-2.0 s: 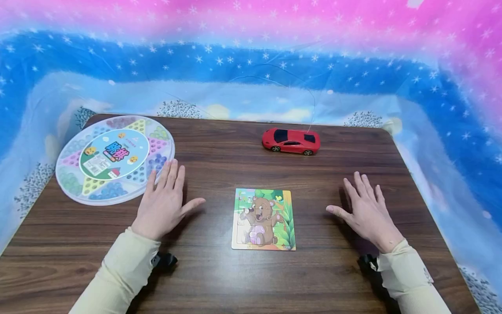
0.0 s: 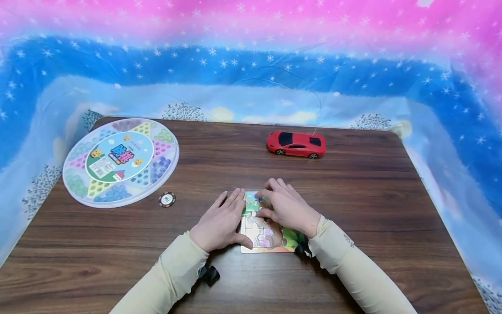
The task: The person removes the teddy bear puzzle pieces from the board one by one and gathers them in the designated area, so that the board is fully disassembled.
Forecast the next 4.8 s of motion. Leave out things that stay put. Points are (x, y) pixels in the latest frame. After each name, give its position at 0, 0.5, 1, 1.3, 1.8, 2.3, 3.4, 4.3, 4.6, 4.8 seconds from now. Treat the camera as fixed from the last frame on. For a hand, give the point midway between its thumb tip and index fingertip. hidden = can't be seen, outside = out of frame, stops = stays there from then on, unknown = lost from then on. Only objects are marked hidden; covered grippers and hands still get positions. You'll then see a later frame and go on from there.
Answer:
blue and green corner puzzle piece: (253, 201) (253, 201) (253, 201) (253, 201) (252, 201) (252, 203) (322, 194) (332, 201) stops
right hand: (251, 203) (250, 203) (250, 203) (250, 203) (250, 202) (250, 201) (314, 187) (325, 194) stops

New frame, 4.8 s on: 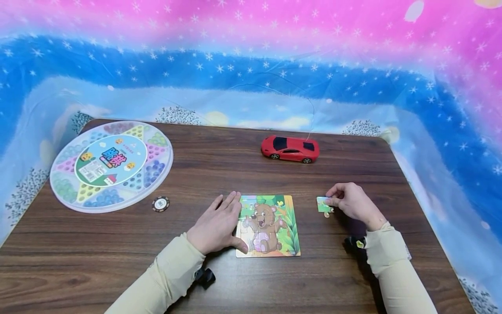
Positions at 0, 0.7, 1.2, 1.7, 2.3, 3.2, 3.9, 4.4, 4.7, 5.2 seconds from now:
right hand: (318, 198) (318, 198) (318, 197) (299, 196) (267, 204) (261, 208) stops

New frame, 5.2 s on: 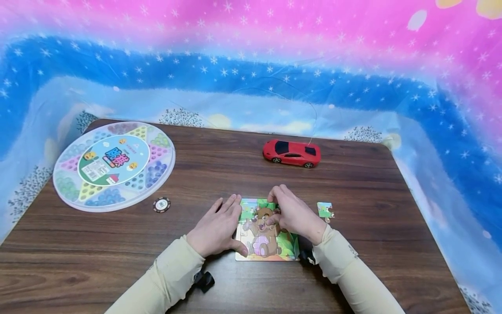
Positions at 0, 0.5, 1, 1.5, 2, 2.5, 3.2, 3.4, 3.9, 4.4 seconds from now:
puzzle piece with brown bear head: (266, 208) (265, 209) (289, 199) (333, 195) (348, 203) (348, 207) stops
right hand: (263, 210) (263, 209) (286, 196) (326, 190) (344, 196) (344, 200) (342, 201) stops

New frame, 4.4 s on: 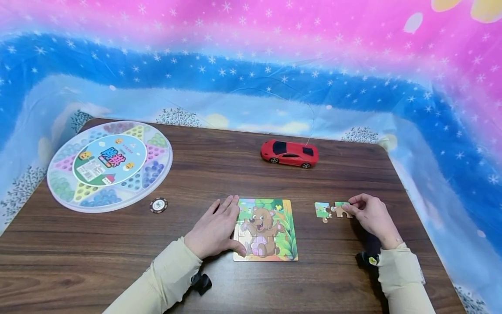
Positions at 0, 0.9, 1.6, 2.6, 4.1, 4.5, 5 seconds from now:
right hand: (338, 202) (337, 203) (330, 200) (289, 206) (276, 212) stops

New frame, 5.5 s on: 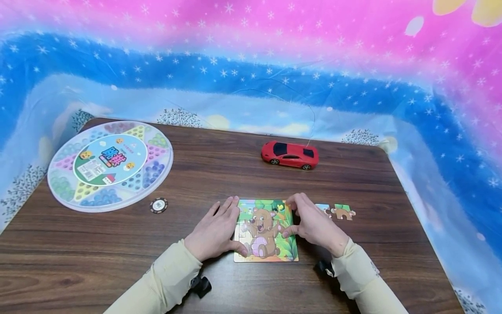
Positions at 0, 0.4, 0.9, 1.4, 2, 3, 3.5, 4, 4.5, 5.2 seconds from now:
green corner puzzle piece with yellow butterfly: (280, 208) (280, 208) (279, 207) (291, 204) (349, 194) (362, 210) stops
right hand: (277, 215) (278, 215) (278, 208) (292, 202) (344, 192) (357, 205) (357, 206) (355, 207) (355, 208) (351, 201)

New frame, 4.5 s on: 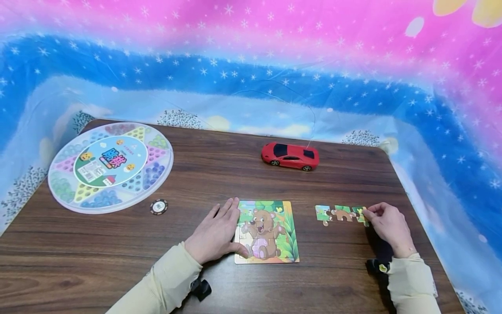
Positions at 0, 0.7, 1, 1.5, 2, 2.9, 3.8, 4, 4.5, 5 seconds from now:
right hand: (355, 210) (352, 202) (338, 200) (299, 201) (270, 211) (245, 228) (246, 235) (246, 235) (245, 232) (245, 231)

